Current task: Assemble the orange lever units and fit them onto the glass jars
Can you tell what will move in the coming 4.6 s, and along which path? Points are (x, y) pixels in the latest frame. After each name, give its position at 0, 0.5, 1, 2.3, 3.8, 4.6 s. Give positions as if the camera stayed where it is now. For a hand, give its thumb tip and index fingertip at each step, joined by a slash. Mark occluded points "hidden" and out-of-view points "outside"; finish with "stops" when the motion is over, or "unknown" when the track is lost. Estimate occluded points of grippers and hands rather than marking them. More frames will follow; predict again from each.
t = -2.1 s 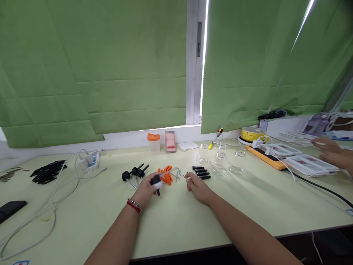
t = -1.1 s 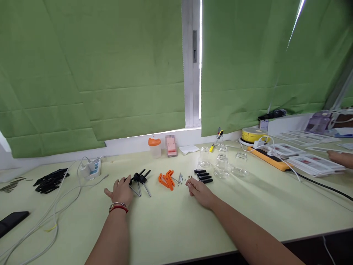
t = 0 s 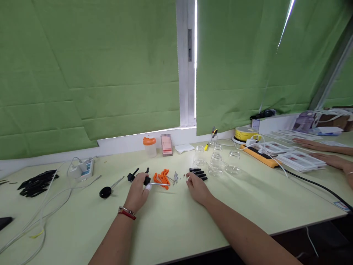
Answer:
black pump head with metal tube: (146, 180) (159, 192) (162, 201) (162, 191) stops
left hand: (148, 184)/(149, 176) (162, 193)/(166, 187) (164, 215)/(169, 193) (165, 194)/(166, 187) (169, 189)/(166, 193) (168, 188)/(165, 194)
right hand: (188, 181)/(186, 176) (192, 181)/(187, 177) (189, 185)/(187, 186) (192, 177)/(190, 178) (185, 185)/(186, 184) (185, 185)/(186, 185)

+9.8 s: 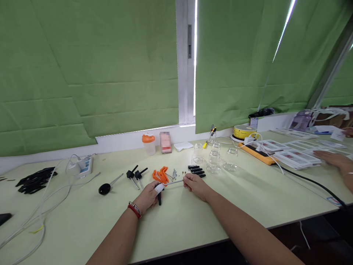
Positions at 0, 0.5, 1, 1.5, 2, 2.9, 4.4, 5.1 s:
left hand: (165, 184)/(163, 190) (165, 184)/(162, 191) (165, 183)/(162, 190) (168, 192)/(165, 188) stops

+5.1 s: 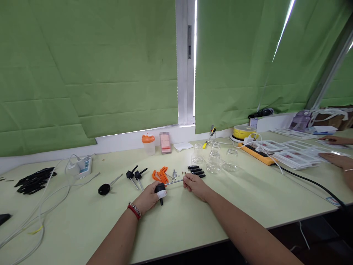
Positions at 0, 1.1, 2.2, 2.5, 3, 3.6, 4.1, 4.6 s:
black pump head with metal tube: (160, 188) (160, 189) (161, 189) (160, 189) (160, 188) (159, 190) (116, 180) (116, 183)
left hand: (168, 191)/(165, 189) (167, 191)/(165, 190) (167, 191)/(165, 190) (167, 191)/(165, 190) (167, 192)/(165, 190) (168, 193)/(167, 185) (120, 179)/(116, 177) (122, 185)/(120, 185)

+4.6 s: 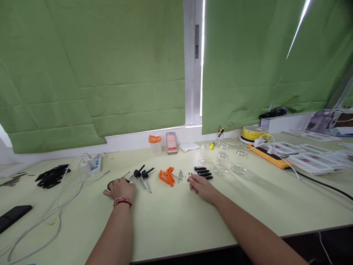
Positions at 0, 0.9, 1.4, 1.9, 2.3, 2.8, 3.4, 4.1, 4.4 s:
black pump head with metal tube: (145, 174) (153, 182) (156, 189) (158, 193) (161, 195) (165, 188) stops
small metal nozzle tip: hidden (192, 173) hidden hidden hidden (186, 187) (189, 185) (189, 182) (189, 181)
left hand: (130, 183)/(128, 183) (148, 186)/(157, 175) (155, 195)/(161, 186) (160, 200)/(165, 190) (164, 203)/(167, 191) (168, 188)/(169, 186) (171, 194)/(171, 178) (172, 185)/(173, 189) (172, 184)/(172, 189)
right hand: (190, 179)/(189, 183) (199, 174)/(195, 172) (197, 178)/(189, 175) (197, 180)/(194, 186) (196, 182)/(195, 187) (189, 184)/(187, 187) (189, 181)/(190, 184) (189, 178)/(191, 181) (189, 181)/(190, 181)

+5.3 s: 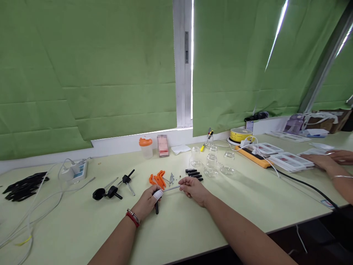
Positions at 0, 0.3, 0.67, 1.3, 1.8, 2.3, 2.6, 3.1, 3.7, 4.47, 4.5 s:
left hand: (164, 189)/(162, 195) (163, 189)/(162, 195) (163, 190)/(163, 195) (163, 190)/(162, 195) (162, 190)/(162, 195) (162, 189)/(162, 194) (162, 188)/(162, 194) (165, 199)/(163, 194) stops
right hand: (179, 186)/(180, 185) (179, 188)/(180, 185) (179, 187)/(180, 187) (179, 182)/(182, 192) (179, 186)/(181, 186) (183, 178)/(183, 184) (181, 182)/(181, 183) (179, 184)/(182, 191) stops

